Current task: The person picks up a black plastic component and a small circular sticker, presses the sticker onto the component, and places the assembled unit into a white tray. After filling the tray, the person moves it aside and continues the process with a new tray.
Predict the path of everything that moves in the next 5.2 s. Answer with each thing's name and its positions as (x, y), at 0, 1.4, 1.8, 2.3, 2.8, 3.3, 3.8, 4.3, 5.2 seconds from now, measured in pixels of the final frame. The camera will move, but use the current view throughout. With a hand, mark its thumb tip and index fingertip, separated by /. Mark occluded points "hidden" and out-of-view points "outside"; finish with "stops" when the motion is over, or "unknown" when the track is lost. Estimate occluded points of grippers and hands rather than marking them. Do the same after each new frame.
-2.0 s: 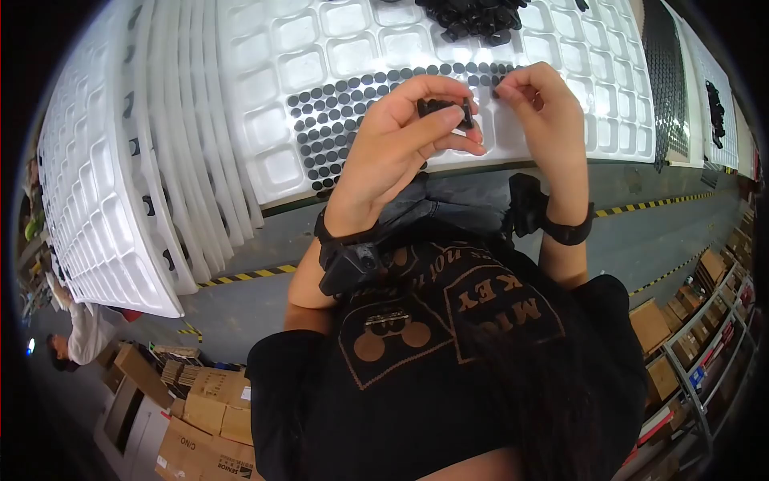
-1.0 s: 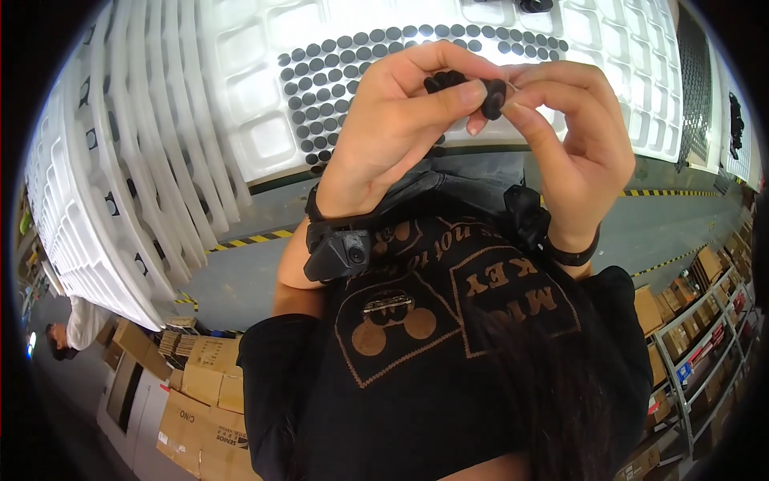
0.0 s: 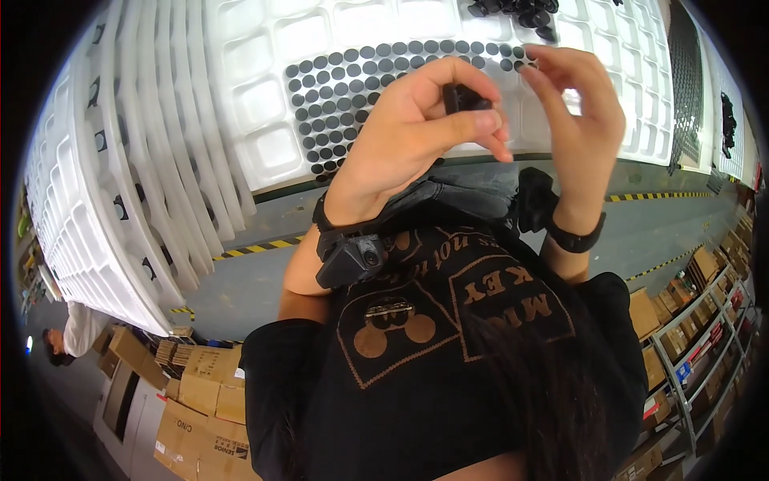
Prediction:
black plastic component: (471, 101) (478, 102) (474, 105) (469, 107) (475, 119) (531, 92) hidden hidden hidden
small bunch of black plastic components: (455, 97) (449, 95) (445, 99) (440, 102) (441, 109) (454, 99) (438, 103) (418, 71) (475, 100)
left hand: (490, 108)/(495, 98) (469, 96)/(481, 84) (470, 103)/(478, 87) (456, 101)/(471, 90) (464, 109)/(477, 91) (452, 92)/(481, 61) (442, 117)/(465, 63) (444, 93)/(443, 40) (466, 109)/(461, 59)
right hand: (545, 67)/(547, 42) (502, 65)/(507, 59) (500, 68)/(505, 64) (505, 86)/(509, 78) (493, 116)/(495, 107) (532, 104)/(534, 65) (487, 79)/(484, 58) (491, 69)/(490, 63) (473, 101)/(496, 26)

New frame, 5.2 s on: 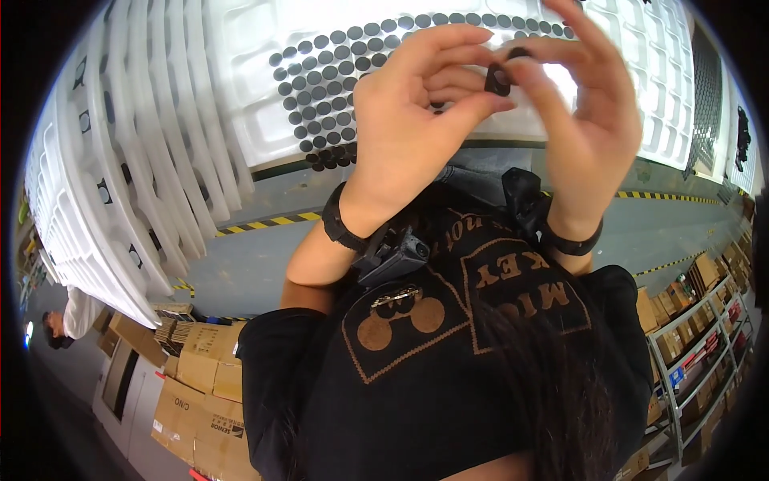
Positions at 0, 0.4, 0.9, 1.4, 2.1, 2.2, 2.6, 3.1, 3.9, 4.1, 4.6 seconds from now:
small bunch of black plastic components: (497, 81) (495, 85) (483, 75) (465, 73) (466, 106) (464, 106) (476, 107) (476, 103) (464, 72) (472, 79) (496, 115)
left hand: (487, 90)/(484, 36) (489, 104)/(495, 47) (451, 60)/(493, 53) (456, 45)/(494, 64) (461, 56)/(483, 84) (457, 55)/(474, 82) (479, 59)/(476, 84) (467, 65)/(477, 81) (465, 65)/(493, 62) (481, 73)/(497, 67) (493, 130)/(502, 100)
right hand: (496, 81)/(526, 4) (508, 57)/outside (522, 56)/(532, 31) (508, 70)/(507, 57) (494, 88)/(498, 76) (490, 96)/(495, 80) (498, 102)/(505, 86) (487, 118)/(481, 73) (504, 83)/(508, 69) (505, 79)/(506, 71) (525, 105)/(520, 104)

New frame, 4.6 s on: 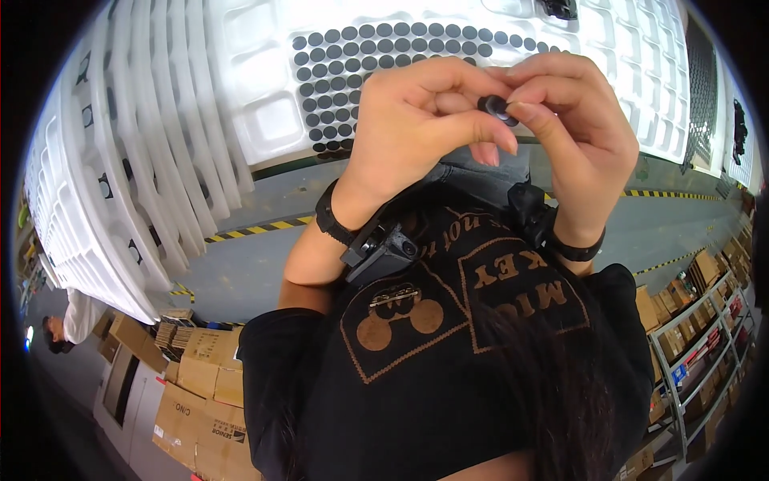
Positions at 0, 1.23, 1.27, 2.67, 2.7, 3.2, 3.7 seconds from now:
small bunch of black plastic components: (497, 109) hidden hidden hidden hidden (47, 216) hidden
left hand: (495, 124)/(503, 95) (489, 95)/(496, 98) (505, 71)/(508, 74) (70, 252)/(69, 251) (68, 252)/(68, 252) (46, 218)/(47, 223) unknown
right hand: (526, 99)/(522, 98) (533, 71)/(534, 44) (535, 69)/(536, 42) (552, 54)/(549, 36) (552, 53)/(549, 36) (556, 57)/(554, 40) (558, 64)/(557, 49)

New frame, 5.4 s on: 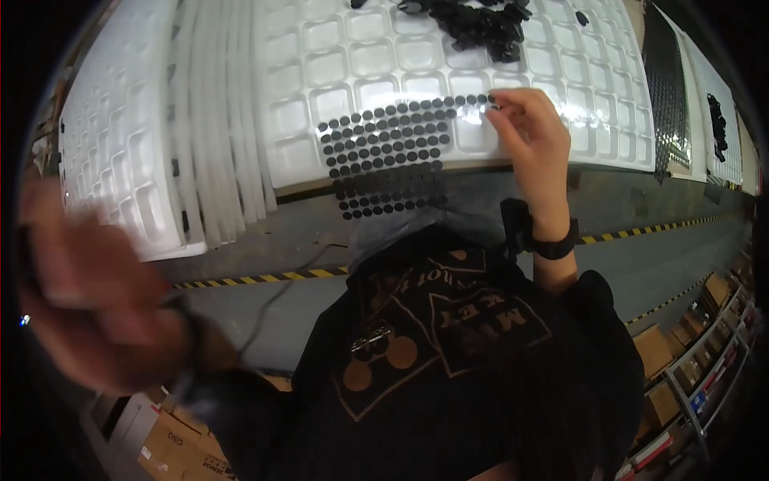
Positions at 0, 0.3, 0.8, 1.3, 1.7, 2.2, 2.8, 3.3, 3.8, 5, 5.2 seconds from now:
clear sheet of round black stickers: (402, 150) (346, 150) (348, 148) (420, 167) stops
handful of black plastic components: hidden (438, 122) (440, 125) (433, 132) (441, 126) (422, 133) (409, 130) (400, 131) (405, 134) (415, 129) (412, 127)
black plastic component: hidden hidden hidden (469, 116) (474, 96) (453, 89) (431, 85) (425, 88) (440, 94) hidden hidden
left hand: (93, 277)/(120, 179) (442, 89)/(463, 89) (432, 104)/(457, 105) (464, 128)/(465, 102) (461, 113)/(467, 85) (427, 77)/(460, 82) (409, 71)/(443, 88) (407, 73)/(437, 88) (414, 79)/(441, 88) (413, 84)/(452, 81) (402, 78)/(445, 76)
right hand: (492, 113)/(494, 95) (489, 101)/(491, 95) (489, 99)/(493, 96) (505, 107)/(503, 100) (487, 104)/(498, 74) (472, 90)/(475, 56) (453, 83)/(449, 66) (440, 87)/(438, 76) (451, 98)/(443, 69) (495, 107)/(499, 94) (461, 92)/(463, 80)

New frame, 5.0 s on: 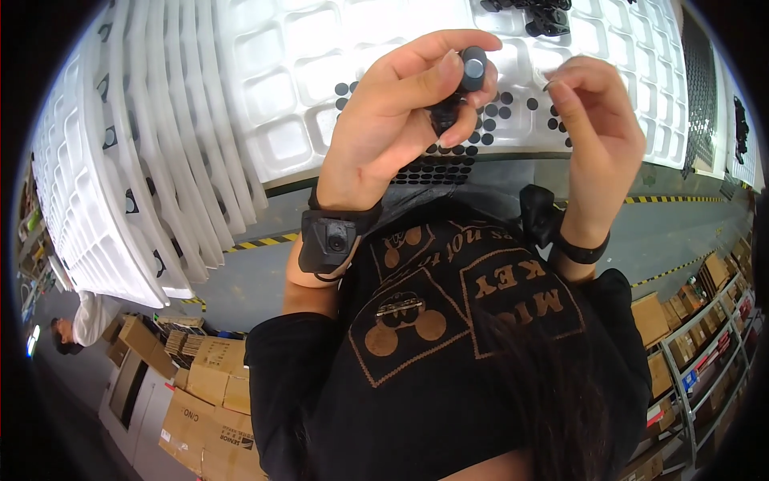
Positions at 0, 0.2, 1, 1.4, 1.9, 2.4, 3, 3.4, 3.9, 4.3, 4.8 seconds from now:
handful of black plastic components: (446, 111) (442, 108) (435, 109) (443, 97) (452, 99) (456, 108) (448, 111) (450, 107) (459, 102) (468, 110) (452, 113)
black plastic component: (473, 69) (464, 64) (463, 59) (586, 50) hidden hidden hidden hidden hidden hidden hidden
black plastic component: hidden hidden hidden (464, 57) (473, 55) (479, 68) (475, 74) (557, 55) hidden hidden hidden
black plastic component: hidden hidden hidden hidden hidden hidden hidden hidden (482, 66) (494, 76) (480, 80)
left hand: (447, 54)/(493, 51) (432, 44)/(486, 44) (436, 46)/(477, 42) (444, 39)/(492, 34) (459, 51)/(497, 43) (460, 58)/(495, 53) (460, 72)/(486, 52) (452, 59)/(486, 51) (468, 58)/(497, 49) (474, 76)/(502, 56) (460, 74)/(487, 58)
right hand: (543, 89)/(550, 75) (511, 71)/(517, 57) (468, 47)/outside (565, 57)/(580, 26) (503, 91)/(507, 82) (531, 65)/(536, 55) (495, 66)/(500, 37) (530, 68)/(545, 17) (517, 93)/(521, 81) (543, 76)/(553, 71) (494, 84)/(503, 74)

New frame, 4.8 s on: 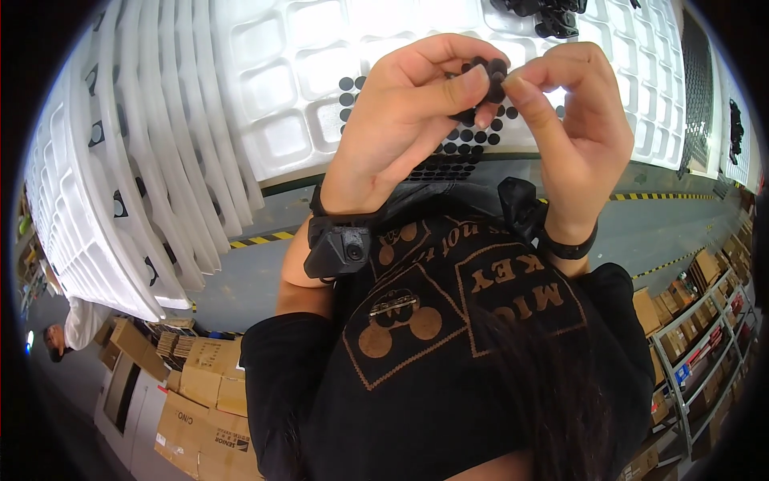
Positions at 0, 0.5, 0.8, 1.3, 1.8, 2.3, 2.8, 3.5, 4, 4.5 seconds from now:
handful of black plastic components: (465, 113) (440, 114) (440, 113) (452, 109) (469, 111) (468, 115) (460, 115) (459, 100) (467, 74) (486, 78)
black plastic component: hidden hidden (469, 70) (489, 76) (508, 83) (508, 86) (497, 86) hidden hidden hidden
left hand: (477, 73)/(501, 58) (454, 71)/(477, 48) (458, 68)/(483, 47) (468, 61)/(496, 54) (488, 63)/(513, 58) (492, 63)/(515, 62) (482, 74)/(506, 65) (470, 56)/(472, 19) (468, 48)/(479, 13) (476, 69)/(517, 56)
right hand: (508, 85)/(518, 75) (496, 91)/(505, 29) (549, 47)/(567, 31) (495, 114)/(506, 104) (518, 104)/(528, 97) (543, 98)/(555, 89) (511, 86)/(521, 81) (512, 62)/(557, 11) (515, 117)/(524, 105) (508, 111)/(520, 111)

